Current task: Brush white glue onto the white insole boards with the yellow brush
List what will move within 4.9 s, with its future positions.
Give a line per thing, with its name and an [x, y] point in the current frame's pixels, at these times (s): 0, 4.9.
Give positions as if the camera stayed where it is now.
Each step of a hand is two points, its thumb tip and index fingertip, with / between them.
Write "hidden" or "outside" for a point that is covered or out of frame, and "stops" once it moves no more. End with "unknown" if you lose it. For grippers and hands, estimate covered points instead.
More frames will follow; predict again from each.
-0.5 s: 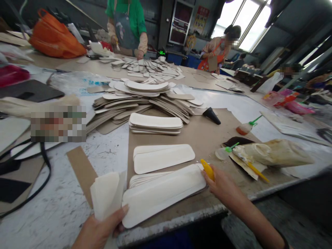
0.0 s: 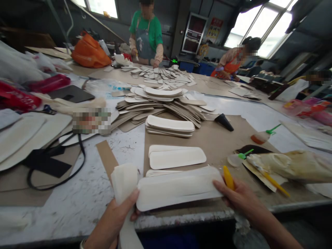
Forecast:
glue-crusted yellow brush: [273, 182] [251, 156]
right hand: [213, 181]/[223, 194] [253, 159]/[253, 160]

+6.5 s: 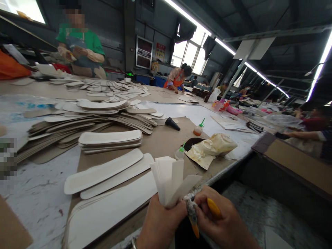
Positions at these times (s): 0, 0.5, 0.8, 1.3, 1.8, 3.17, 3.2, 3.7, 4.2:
bundle of thin white strips: [170, 185] [171, 186] [172, 184] [176, 183] [177, 180] [183, 181] [183, 181] [178, 180] [178, 180]
yellow-handled brush: [214, 207] [205, 204] [200, 201] [198, 200] [195, 195] [204, 196] [204, 194] [206, 192] [211, 194]
right hand: [196, 206]/[197, 213] [191, 205]/[192, 210] [194, 202]/[192, 207] [193, 200]/[192, 205] [190, 197]/[188, 198] [194, 197]/[196, 203] [194, 197]/[196, 202] [191, 195]/[195, 200] [195, 195]/[197, 201]

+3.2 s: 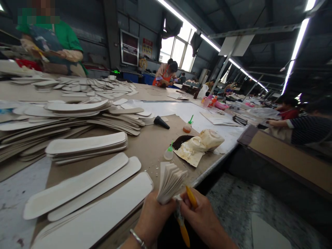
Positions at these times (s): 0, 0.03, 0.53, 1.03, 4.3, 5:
bundle of thin white strips: [169, 183] [169, 183] [163, 183] [164, 183] hidden [195, 176]
yellow-handled brush: [191, 197] [191, 195] [192, 194] [198, 194] [190, 158] [208, 149]
glue-crusted yellow brush: [183, 227] [183, 226] [181, 227] [183, 226] hidden [206, 145]
right hand: [180, 200]/[183, 206] [180, 200]/[183, 205] [177, 199]/[181, 203] [182, 197]/[185, 203] [186, 157]/[183, 155] [197, 151]/[198, 154]

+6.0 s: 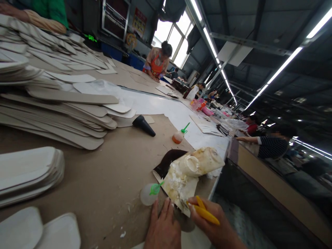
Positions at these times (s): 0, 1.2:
yellow-handled brush: [205, 214] [215, 188]
glue-crusted yellow brush: [200, 203] [210, 180]
right hand: [196, 199]/[193, 199] [198, 189]/[197, 192]

